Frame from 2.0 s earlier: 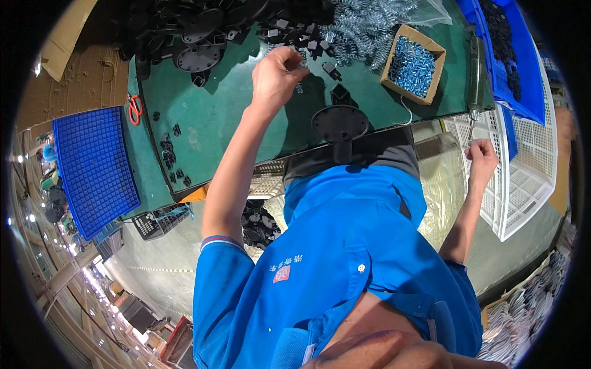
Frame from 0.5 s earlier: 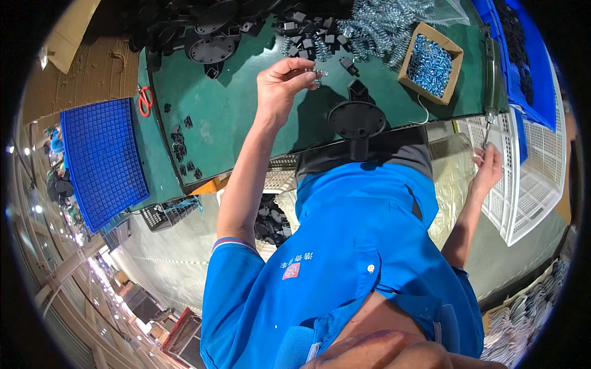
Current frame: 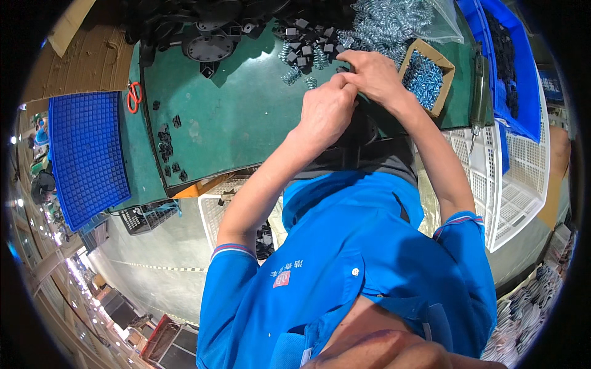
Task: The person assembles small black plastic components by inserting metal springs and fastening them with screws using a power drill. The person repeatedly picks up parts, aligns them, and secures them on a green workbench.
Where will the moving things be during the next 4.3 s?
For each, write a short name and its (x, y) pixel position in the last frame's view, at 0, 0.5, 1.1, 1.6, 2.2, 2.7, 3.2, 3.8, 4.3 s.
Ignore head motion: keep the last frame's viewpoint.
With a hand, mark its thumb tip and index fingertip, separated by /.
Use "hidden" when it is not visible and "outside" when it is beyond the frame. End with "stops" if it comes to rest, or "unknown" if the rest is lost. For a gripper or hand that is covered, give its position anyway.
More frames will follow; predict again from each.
dark green electric screwdriver: (480, 89) (480, 89) (480, 89) (480, 89) (480, 89) (480, 89) (480, 89) (481, 88) (510, 110)
round black plastic housing with stem: (357, 129) (357, 129) (355, 131) (361, 142) (351, 153) (345, 129) (321, 125) (328, 118) (330, 113)
small black plastic cap: (344, 69) (367, 84) (359, 97) (365, 103) (368, 118) (350, 100) (347, 110) (353, 101) (367, 108)
metal coil spring: (334, 93) (353, 103) hidden hidden hidden hidden hidden hidden hidden
left hand: (354, 103)/(351, 91) (356, 116)/(339, 100) (356, 113)/(342, 96) (343, 115)/(357, 113) (348, 119)/(361, 119) (349, 112)/(346, 88) (344, 119)/(337, 100) (350, 115)/(340, 99) (357, 119)/(351, 104)
right hand: (345, 73)/(345, 61) (366, 94)/(366, 80) (361, 103)/(363, 90) (363, 110)/(365, 106) (365, 130)/(369, 119) (359, 110)/(358, 103) (356, 112)/(357, 108) (464, 83)/(485, 86) (511, 99)/(508, 84)

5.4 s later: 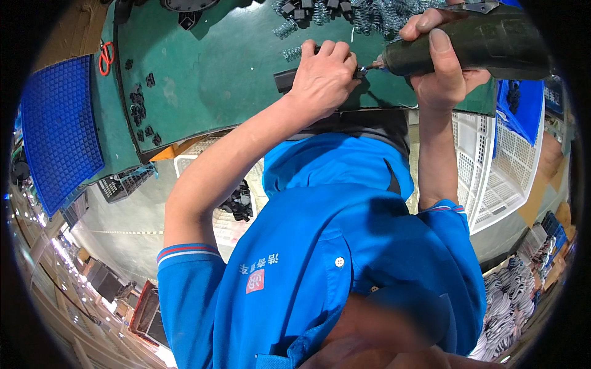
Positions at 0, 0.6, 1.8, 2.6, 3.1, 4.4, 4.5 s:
dark green electric screwdriver: (466, 48) (457, 40) (536, 108) (489, 81) stops
round black plastic housing with stem: (189, 3) (189, 3) (189, 3) (189, 3) outside (356, 83) (356, 83)
metal coil spring: hidden hidden (292, 53) (292, 53) (292, 53) (280, 46) (280, 45)
small bluish screw: hidden hidden hidden hidden (439, 42) (466, 137) (466, 135)
left hand: (352, 83)/(350, 63) (356, 83)/(349, 67) (351, 81)/(348, 62) (210, 164)/(194, 156) (190, 7)/(177, 13) (274, 56)/(272, 46) (277, 53)/(273, 44)
right hand: (440, 38)/outside (428, 35)/outside (531, 88)/(527, 67) (427, 53)/(433, 49) (439, 45)/(440, 44) (462, 137)/(470, 133) (463, 137)/(470, 133)

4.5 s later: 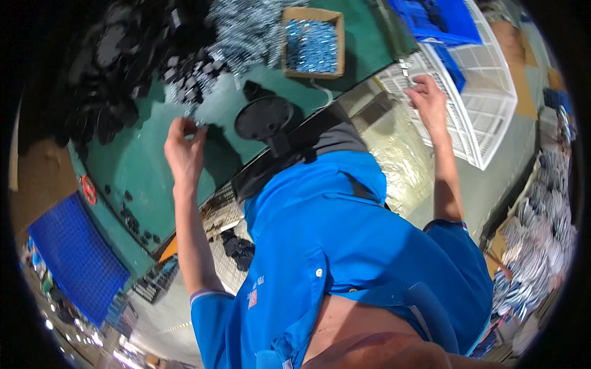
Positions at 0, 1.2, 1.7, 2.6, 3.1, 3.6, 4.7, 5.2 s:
round black plastic housing with stem: (264, 118) (264, 118) (264, 118) (277, 112) (280, 116) (282, 115) (285, 136) (279, 144)
small black plastic cap: hidden hidden hidden (277, 66) (273, 78) (266, 74) (263, 98) (263, 102)
metal coil spring: (196, 125) (215, 108) (208, 110) (237, 97) (253, 90) (257, 88) hidden hidden
left hand: (202, 129)/(196, 124) (227, 108)/(219, 103) (216, 102)/(217, 107) (262, 85)/(257, 73) (265, 93)/(254, 89) (267, 92)/(256, 88) (249, 121)/(270, 109) (246, 121)/(267, 110)
right hand: (408, 91)/(413, 82) (240, 97)/(234, 94) (229, 80)/(228, 67) (280, 78)/(273, 55) (278, 86)/(266, 71) (269, 82)/(261, 67) (265, 104)/(262, 92) (267, 109)/(265, 97)

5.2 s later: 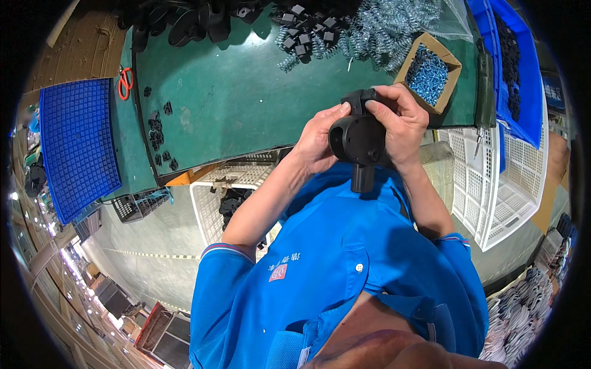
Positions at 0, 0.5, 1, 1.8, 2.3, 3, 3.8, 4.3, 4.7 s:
dark green electric screwdriver: (486, 89) (486, 89) (486, 89) (486, 91) (484, 91) (468, 71) (431, 60) (442, 70) (484, 73)
round black plastic housing with stem: (357, 139) (343, 126) (326, 116) (322, 113) (322, 109) (328, 106) stops
small black plastic cap: (368, 96) (357, 88) (346, 98) (351, 100) (360, 102) (364, 98) (366, 100) (364, 99) (360, 95)
small bluish screw: hidden hidden hidden hidden hidden (378, 110) (359, 96) (366, 98) (361, 94)
left hand: (344, 103)/(364, 104) (334, 98)/(342, 93) (345, 111)/(344, 89) (346, 111)/(345, 91) (350, 115)/(351, 94) (355, 110)/(356, 90) (360, 110)/(359, 94) (358, 109)/(357, 92) (354, 107)/(353, 90)
right hand: (368, 104)/(372, 92) (354, 98)/(357, 85) (362, 102)/(354, 94) (486, 92)/(499, 91) (472, 90)/(485, 91) (455, 67)/(461, 34) (396, 64)/(407, 31) (405, 91)/(411, 46) (479, 80)/(489, 76)

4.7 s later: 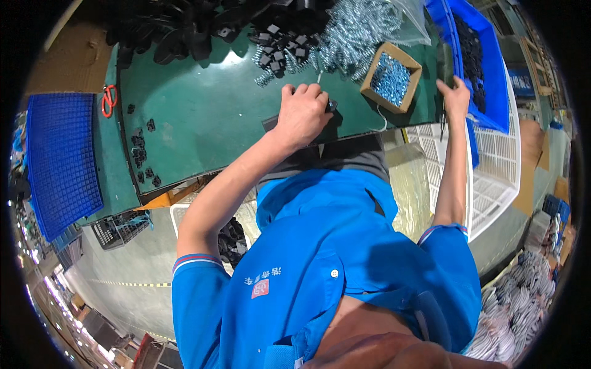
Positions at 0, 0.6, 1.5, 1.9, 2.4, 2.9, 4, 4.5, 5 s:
dark green electric screwdriver: (446, 74) (448, 87) stops
round black plastic housing with stem: hidden hidden (291, 128) (299, 99) (303, 109) stops
metal coil spring: hidden hidden hidden hidden hidden (288, 50) (290, 80) (297, 82) (300, 85)
small bluish screw: hidden hidden (438, 151) (434, 148) (435, 147) (437, 150) (438, 147) (442, 148) (449, 135)
left hand: (326, 117)/(324, 102) (207, 182)/(193, 178) (261, 117)/(274, 105) (288, 60)/(298, 55) (291, 68)/(288, 55) (285, 54)/(283, 45) (294, 85)/(293, 76) (293, 81)/(285, 67) (299, 60)/(292, 50)
right hand: (442, 81)/(452, 77) (387, 88)/(394, 84) (439, 151)/(439, 149) (438, 149)/(438, 148) (438, 150)/(441, 150) (437, 150)/(439, 150) (439, 151)/(440, 147) (441, 152)/(445, 147) (453, 140)/(454, 132)

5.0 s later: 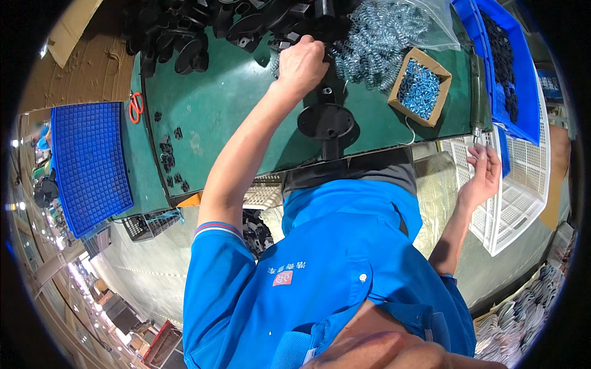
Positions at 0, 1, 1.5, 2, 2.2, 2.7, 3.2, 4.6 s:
round black plastic housing with stem: (326, 122) (339, 122) (333, 116) (333, 161) (338, 157) (319, 130) (319, 129) (316, 126)
small black plastic cap: hidden (347, 82) (340, 86) (344, 119) (349, 113) (348, 116) (352, 116) (341, 109)
left hand: (324, 66)/(317, 55) (335, 111)/(316, 99) (318, 89)/(325, 90) (323, 124)/(338, 119) (328, 123)/(340, 116) (344, 126)/(344, 101) (345, 127)/(345, 106) (341, 122)/(331, 112)
right hand: (482, 153)/(484, 144) (347, 88)/(348, 77) (336, 90)/(343, 80) (341, 128)/(346, 115) (345, 124)/(351, 113) (360, 121)/(354, 111) (360, 121)/(356, 112) (351, 125)/(353, 114)

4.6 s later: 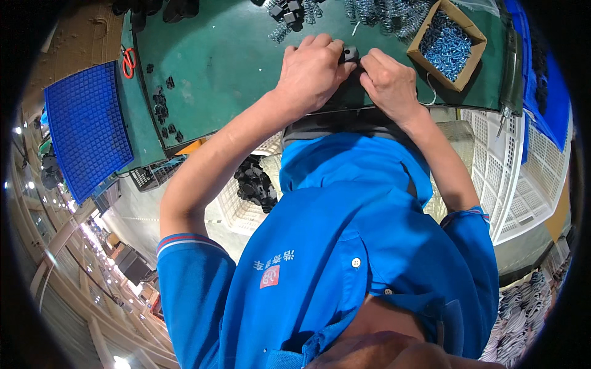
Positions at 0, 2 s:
dark green electric screwdriver: (513, 74) (544, 68)
small black plastic cap: (350, 54) (366, 57)
left hand: (349, 69)/(337, 57) (356, 69)/(350, 52)
right hand: (361, 74)/(364, 61) (532, 49)/(527, 35)

